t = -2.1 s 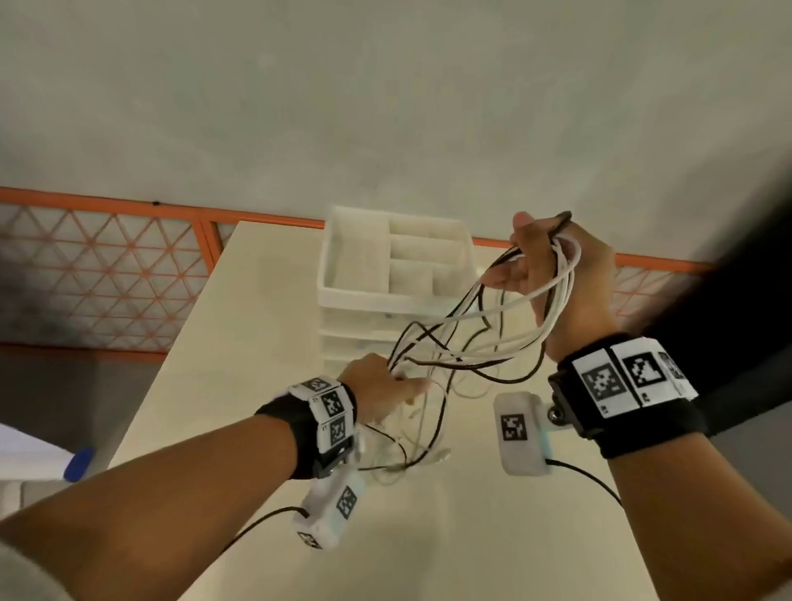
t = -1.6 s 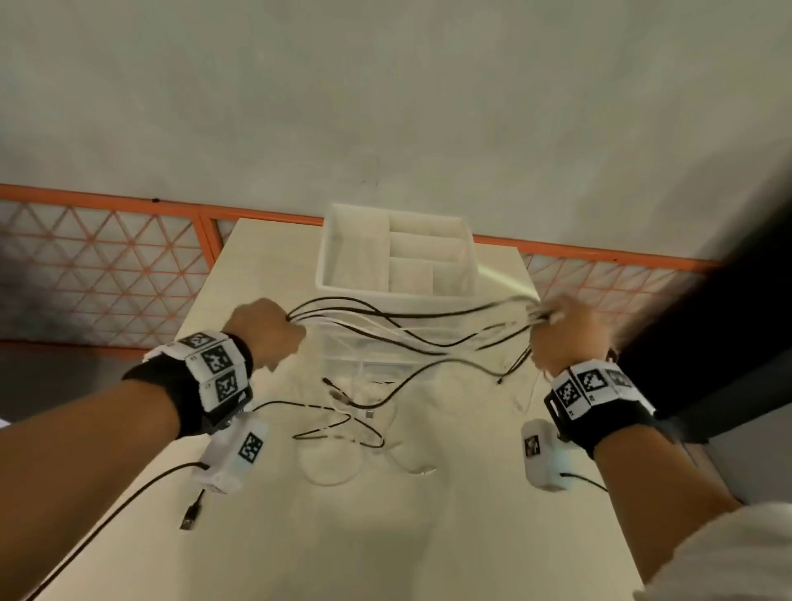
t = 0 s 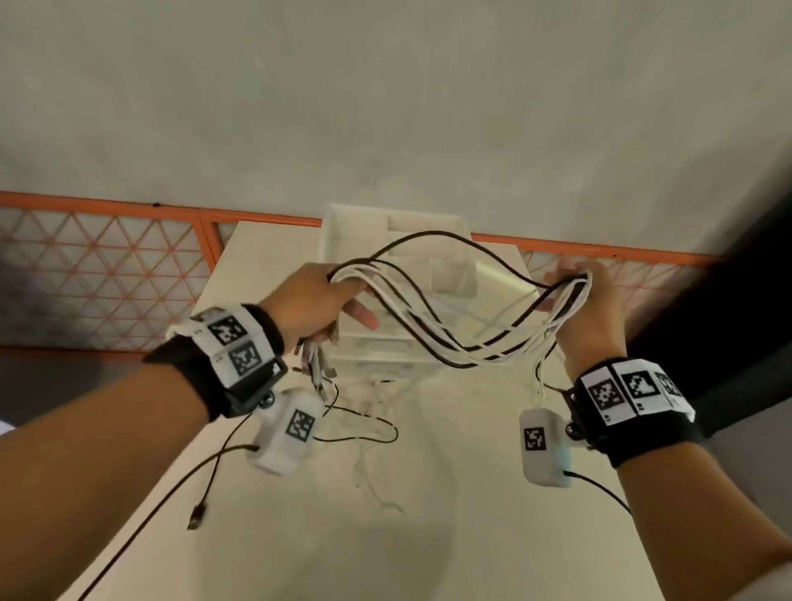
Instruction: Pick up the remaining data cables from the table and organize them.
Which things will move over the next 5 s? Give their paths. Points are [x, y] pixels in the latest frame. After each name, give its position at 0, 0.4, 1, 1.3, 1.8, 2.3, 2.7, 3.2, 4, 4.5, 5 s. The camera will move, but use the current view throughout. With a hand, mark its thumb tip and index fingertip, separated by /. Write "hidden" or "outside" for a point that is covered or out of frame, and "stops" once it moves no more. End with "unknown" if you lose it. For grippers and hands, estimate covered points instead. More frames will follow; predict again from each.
bundle of black and white data cables: [452, 335] [460, 329] [409, 379] [426, 366] [413, 359] [404, 339] [396, 311] [389, 349] [389, 358] [399, 363] [377, 341]
white data cable: [375, 477] [375, 477] [375, 477] [375, 477] [437, 460] [406, 375] [429, 333] [474, 282] [464, 268] hidden hidden
white data cable: [421, 453] [421, 453] [421, 453] [421, 453] [421, 453] [421, 453] [421, 453] [421, 453] [421, 453] [415, 450] [387, 377]
left hand: [358, 283]/[373, 296] [351, 315]/[353, 335] [356, 344]/[344, 352] [413, 328]/[406, 353] [356, 351]/[356, 373] [364, 325]/[370, 341] [372, 292]/[366, 313] [321, 294]/[301, 320] [310, 310]/[278, 335] [341, 320]/[316, 335] [352, 314]/[356, 326]

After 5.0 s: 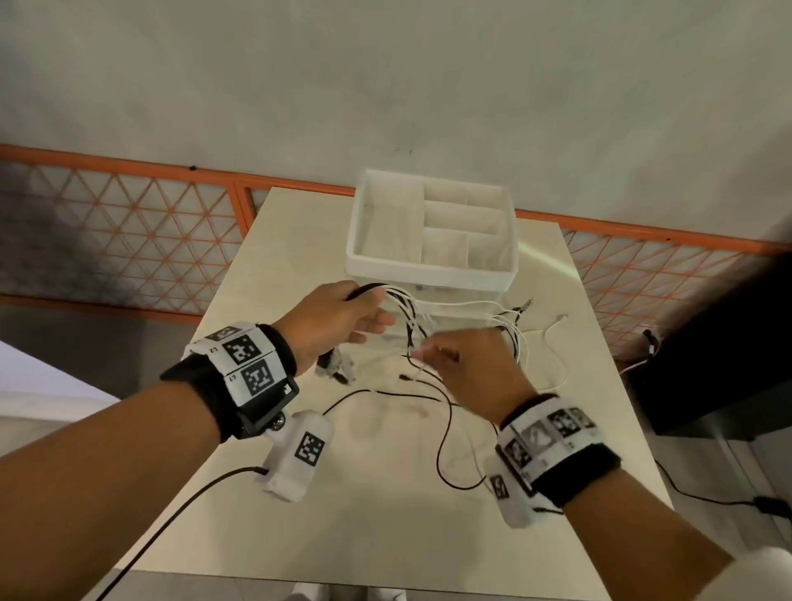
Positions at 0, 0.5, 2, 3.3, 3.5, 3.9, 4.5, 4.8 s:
bundle of black and white data cables: [408, 316] [432, 332] [417, 379] [475, 359] [487, 336] [442, 294] [433, 282] [429, 299]
black data cable: [408, 397] [408, 397] [332, 440] [374, 391] [403, 347] hidden hidden hidden
white data cable: [418, 353] [485, 227] hidden hidden hidden hidden hidden hidden
left hand: [383, 286]/[387, 298] [376, 282]/[376, 306] [336, 344]/[321, 367] [385, 343]/[377, 367] [404, 296]/[393, 326] [458, 301]/[459, 308] [335, 179]/[339, 214] [330, 161]/[337, 195]
right hand: [415, 348]/[424, 368] [530, 197]/[524, 215] [358, 438]/[335, 416] [376, 392]/[364, 399] [381, 359]/[384, 341] [436, 309]/[432, 275] [587, 282]/[578, 283] [546, 358]/[561, 347]

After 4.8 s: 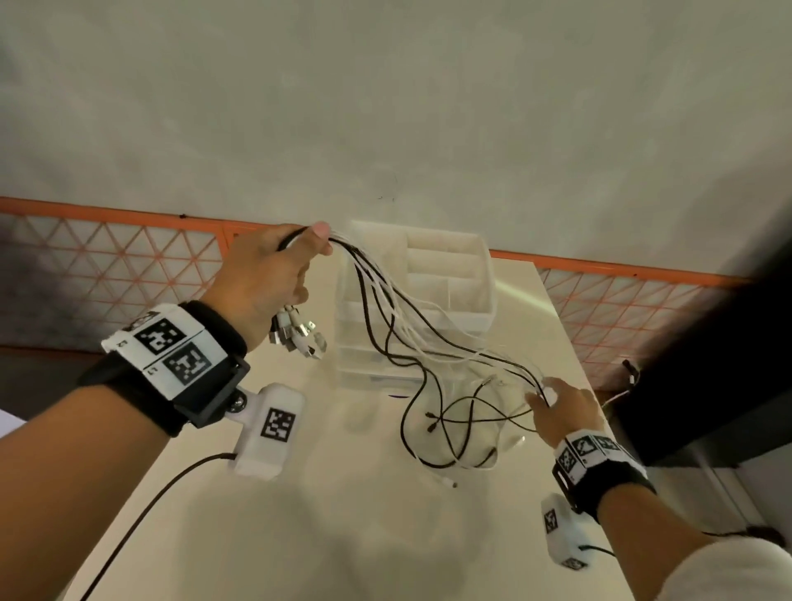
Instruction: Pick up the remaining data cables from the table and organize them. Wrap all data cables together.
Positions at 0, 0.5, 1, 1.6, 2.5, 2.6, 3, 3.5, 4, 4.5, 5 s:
bundle of black and white data cables: [415, 341] [429, 404] [441, 419] [444, 420] [434, 409] [434, 409] [434, 422] [432, 418] [424, 421] stops
left hand: [322, 221]/[328, 250] [421, 331]/[426, 322] [422, 345]/[414, 344] [392, 264]/[433, 325] [395, 264]/[435, 332] [403, 265]/[439, 341] [469, 364]/[449, 316] [411, 297]/[430, 344] [414, 302]/[418, 341] [401, 328]/[404, 338] [443, 304]/[428, 326]
right hand: [529, 394]/[543, 382] [401, 339]/[386, 293] [415, 341]/[404, 317] [428, 328]/[412, 299] [416, 350]/[412, 308] [418, 356]/[402, 313] [405, 372]/[422, 326] [407, 357]/[419, 335] [411, 350]/[415, 347] [419, 351]/[424, 350] [408, 359]/[396, 362]

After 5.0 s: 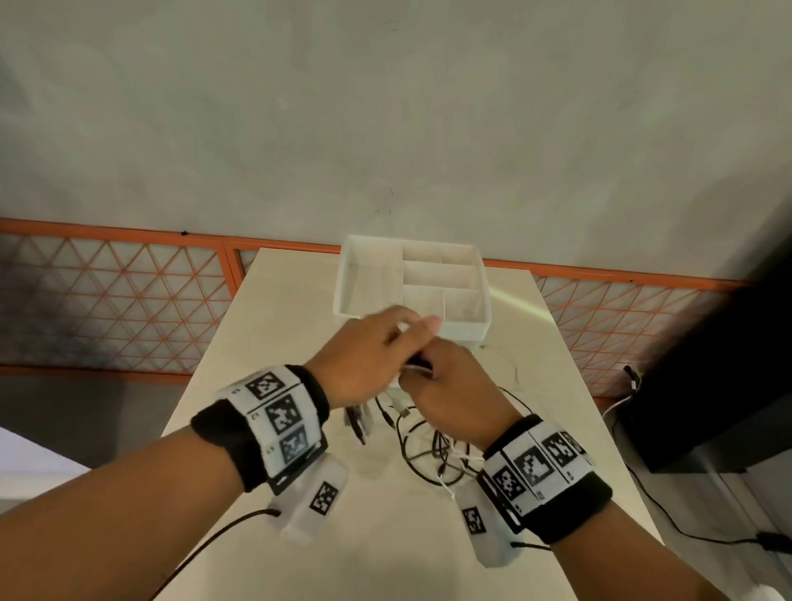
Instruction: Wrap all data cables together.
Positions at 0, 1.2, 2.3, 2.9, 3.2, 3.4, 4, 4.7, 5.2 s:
bundle of black and white data cables: [421, 434] [390, 296] [419, 317] [398, 259] [373, 347] [376, 355] [366, 345] [389, 347] [378, 330]
left hand: [434, 316]/[422, 337] [286, 162]/[277, 212] [417, 294]/[404, 328] [386, 251]/[399, 304] [407, 300]/[404, 326] [411, 331]/[404, 352] [406, 303]/[408, 328] [425, 350]/[405, 367] [384, 325]/[376, 354]
right hand: [403, 370]/[391, 372] [550, 414]/[543, 415] [393, 316]/[394, 308] [446, 287]/[422, 291] [393, 362]/[371, 347] [420, 318]/[416, 252] [392, 321]/[411, 245] [439, 330]/[460, 353] [453, 327]/[462, 357]

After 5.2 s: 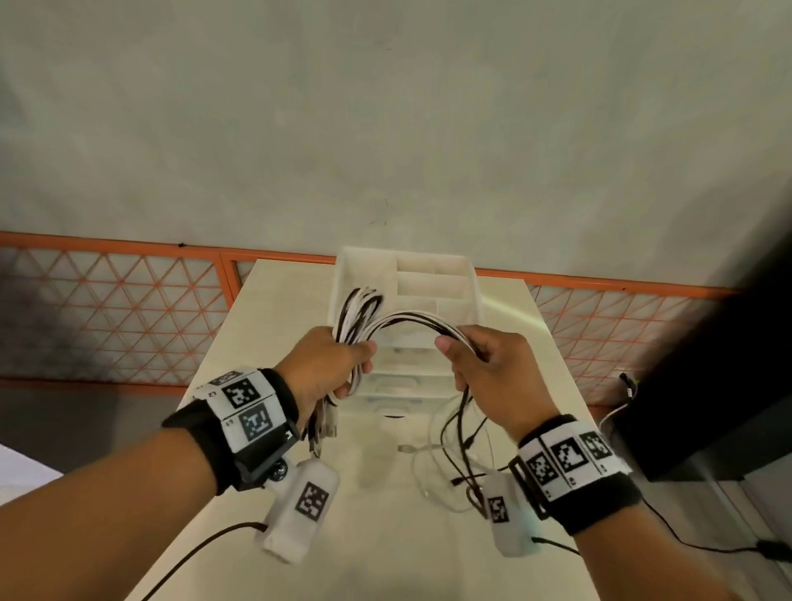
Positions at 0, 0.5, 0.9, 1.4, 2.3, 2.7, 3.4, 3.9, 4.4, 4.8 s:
bundle of black and white data cables: [371, 341] [344, 348] [310, 308] [320, 313] [353, 334] [382, 371] [384, 334] [378, 338] [400, 361] [400, 361]
left hand: [377, 336]/[370, 364] [378, 326]/[379, 345] [320, 268]/[327, 276] [336, 273]/[347, 299] [378, 308]/[385, 317] [412, 368]/[390, 388] [400, 333]/[403, 345] [427, 324]/[428, 330] [419, 395]/[425, 366] [417, 388]/[426, 367]
right hand: [444, 337]/[454, 366] [380, 403]/[358, 351] [432, 414]/[427, 414] [434, 437]/[444, 389] [392, 410]/[407, 433] [461, 383]/[482, 398] [418, 327]/[412, 337] [391, 384]/[375, 353] [419, 357]/[391, 320] [416, 356]/[395, 305]

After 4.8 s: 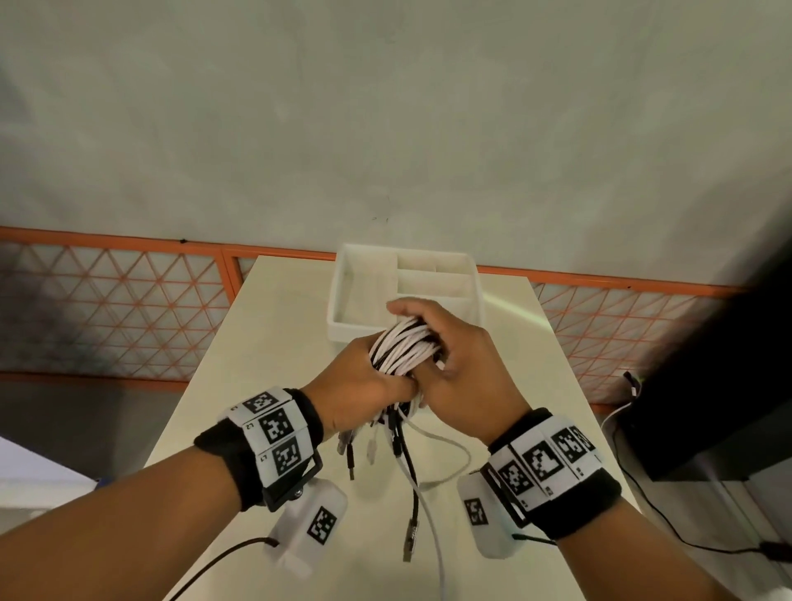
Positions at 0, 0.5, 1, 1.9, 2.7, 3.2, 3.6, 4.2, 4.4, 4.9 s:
bundle of black and white data cables: [398, 362] [372, 327] [349, 312] [381, 352] [388, 345] [398, 350] [379, 343] [395, 359] [393, 363] [392, 380]
left hand: [415, 389]/[425, 368] [404, 339]/[410, 323] [380, 323]/[388, 302] [426, 327]/[414, 323] [436, 327]/[415, 335] [436, 354]/[427, 329] [406, 346]/[417, 341] [404, 361]/[402, 342] [393, 349]/[381, 337] [392, 359]/[385, 347]
right hand: [415, 357]/[394, 305] [392, 396]/[388, 398] [402, 385]/[394, 417] [434, 331]/[415, 335] [417, 348]/[406, 365] [420, 374]/[416, 373] [398, 355]/[419, 294] [375, 414]/[392, 342] [358, 407]/[387, 346] [381, 390]/[381, 335]

